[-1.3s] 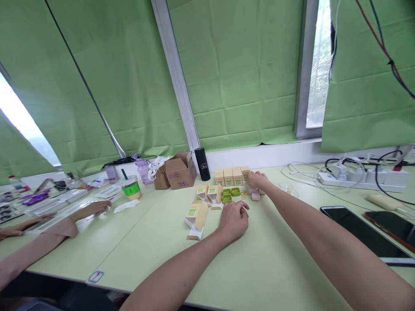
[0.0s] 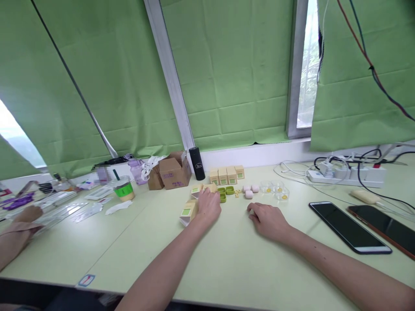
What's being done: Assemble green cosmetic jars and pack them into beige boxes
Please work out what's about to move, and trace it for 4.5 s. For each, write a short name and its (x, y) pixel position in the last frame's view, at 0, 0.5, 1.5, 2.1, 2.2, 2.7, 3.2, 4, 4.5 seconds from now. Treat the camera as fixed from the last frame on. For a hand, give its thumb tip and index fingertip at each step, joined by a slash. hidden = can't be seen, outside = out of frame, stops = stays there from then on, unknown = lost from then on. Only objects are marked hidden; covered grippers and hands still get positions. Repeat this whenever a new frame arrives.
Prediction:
green square jar shell: (222, 198) (223, 198) (245, 205) stops
left hand: (217, 201)/(219, 203) (217, 201)/(219, 204) (237, 210)/(241, 214) (237, 208)/(243, 195) (237, 207)/(243, 196) (240, 205)/(242, 195) (241, 204)/(240, 197) (241, 200)/(240, 202) (239, 207)/(242, 197)
right hand: (255, 215)/(250, 213) (255, 214)/(250, 210) (251, 211)/(247, 202) (251, 209)/(249, 200) (251, 208)/(249, 200) (252, 205)/(249, 198) (252, 206)/(248, 195) (251, 208)/(249, 196) (251, 207)/(249, 199)

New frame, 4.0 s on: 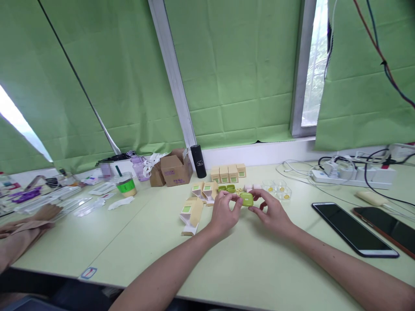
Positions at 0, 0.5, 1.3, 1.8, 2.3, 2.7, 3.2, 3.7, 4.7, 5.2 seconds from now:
green square jar shell: (246, 200) (247, 201) (235, 191) (231, 190) (232, 190) (237, 194) (239, 195) (239, 196) (242, 198) (244, 198)
small yellow ring handle: hidden hidden hidden hidden hidden (246, 202) (255, 197) (255, 197) (253, 196) (250, 198)
left hand: (241, 198)/(240, 200) (239, 206)/(242, 196) (236, 199)/(234, 185) (234, 196)/(229, 185) (235, 196)/(229, 185) (240, 200)/(234, 187) (242, 203)/(236, 189) (241, 203)/(235, 190) (244, 206)/(239, 192) (245, 207)/(241, 193)
right hand: (252, 207)/(249, 194) (251, 206)/(249, 198) (253, 205)/(244, 201) (245, 202)/(239, 201) (247, 204)/(244, 207) (249, 199)/(244, 198) (255, 191)/(254, 197) (255, 190)/(254, 196) (254, 198)/(252, 195) (253, 199)/(249, 197)

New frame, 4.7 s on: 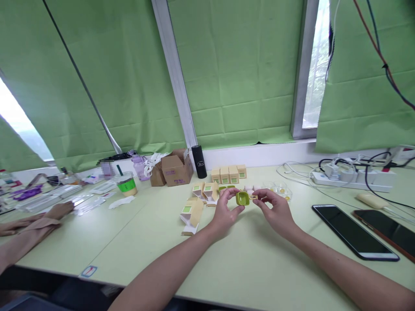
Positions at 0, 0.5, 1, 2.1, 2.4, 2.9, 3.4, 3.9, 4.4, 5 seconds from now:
small yellow ring handle: (254, 197) (251, 199) (248, 202) hidden hidden hidden (244, 198) (243, 200) (242, 201) (240, 203)
left hand: (245, 206)/(240, 192) (245, 208)/(242, 193) (247, 210)/(245, 195) (248, 212)/(247, 196) (248, 212)/(247, 196) (250, 211)/(248, 197) (244, 207)/(243, 193) (246, 206)/(242, 191) (241, 202)/(241, 202) (240, 202)/(241, 204)
right hand: (254, 199)/(253, 196) (254, 200)/(250, 198) (253, 201)/(247, 200) (253, 201)/(248, 204) (253, 202)/(249, 206) (253, 202)/(247, 207) (253, 204)/(246, 200) (252, 205)/(245, 191) (252, 207)/(247, 193) (251, 208)/(245, 196)

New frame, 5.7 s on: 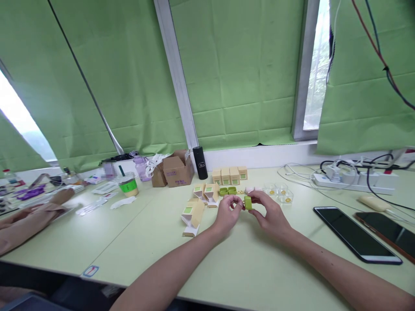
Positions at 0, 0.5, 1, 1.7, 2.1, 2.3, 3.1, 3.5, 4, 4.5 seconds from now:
left hand: (242, 202)/(242, 205) (243, 202)/(242, 206) (244, 200)/(242, 205) (241, 199)/(240, 203) (243, 208)/(241, 193) (246, 211)/(244, 193) (245, 208)/(245, 195) stops

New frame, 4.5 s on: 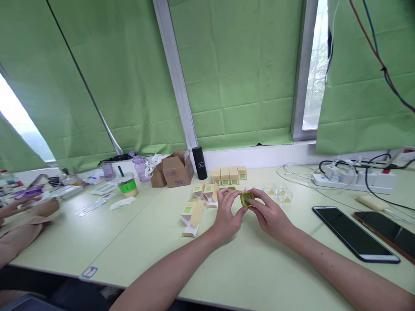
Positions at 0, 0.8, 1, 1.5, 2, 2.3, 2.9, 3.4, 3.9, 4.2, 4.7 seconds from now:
green square jar shell: (247, 200) (249, 197) (249, 201) (246, 203) (239, 198) stops
small yellow ring handle: hidden hidden hidden (241, 204) (233, 198) hidden hidden hidden hidden hidden hidden
left hand: (247, 206)/(245, 194) (243, 206)/(242, 190) (244, 209)/(249, 194) (243, 208)/(248, 196) (241, 205)/(237, 192) stops
right hand: (255, 207)/(243, 200) (255, 200)/(253, 199) (253, 201)/(251, 202) (255, 202)/(252, 204) (261, 202)/(256, 196) (258, 198)/(254, 193) (254, 193)/(252, 190) (260, 190)/(258, 192) (259, 193)/(257, 190) (257, 197)/(258, 191) (255, 198)/(255, 193)

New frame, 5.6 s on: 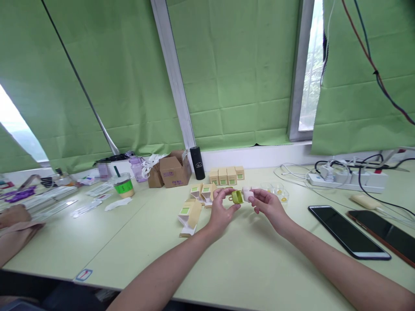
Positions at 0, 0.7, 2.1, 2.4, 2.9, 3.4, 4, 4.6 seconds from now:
small yellow ring handle: (231, 199) (234, 201) (236, 203) (237, 205) (235, 203) (236, 204) (236, 203) hidden
left hand: (239, 206)/(235, 191) (243, 209)/(240, 193) (245, 210)/(241, 195) (246, 211)/(241, 196) (245, 210)/(242, 196) (245, 210)/(241, 196) (246, 209)/(242, 194) (244, 205)/(244, 191)
right hand: (248, 197)/(248, 193) (247, 199)/(245, 198) (247, 199)/(245, 201) (248, 199)/(245, 201) (247, 198)/(243, 194) (247, 197)/(243, 196) (246, 199)/(242, 196) (246, 198)/(246, 196)

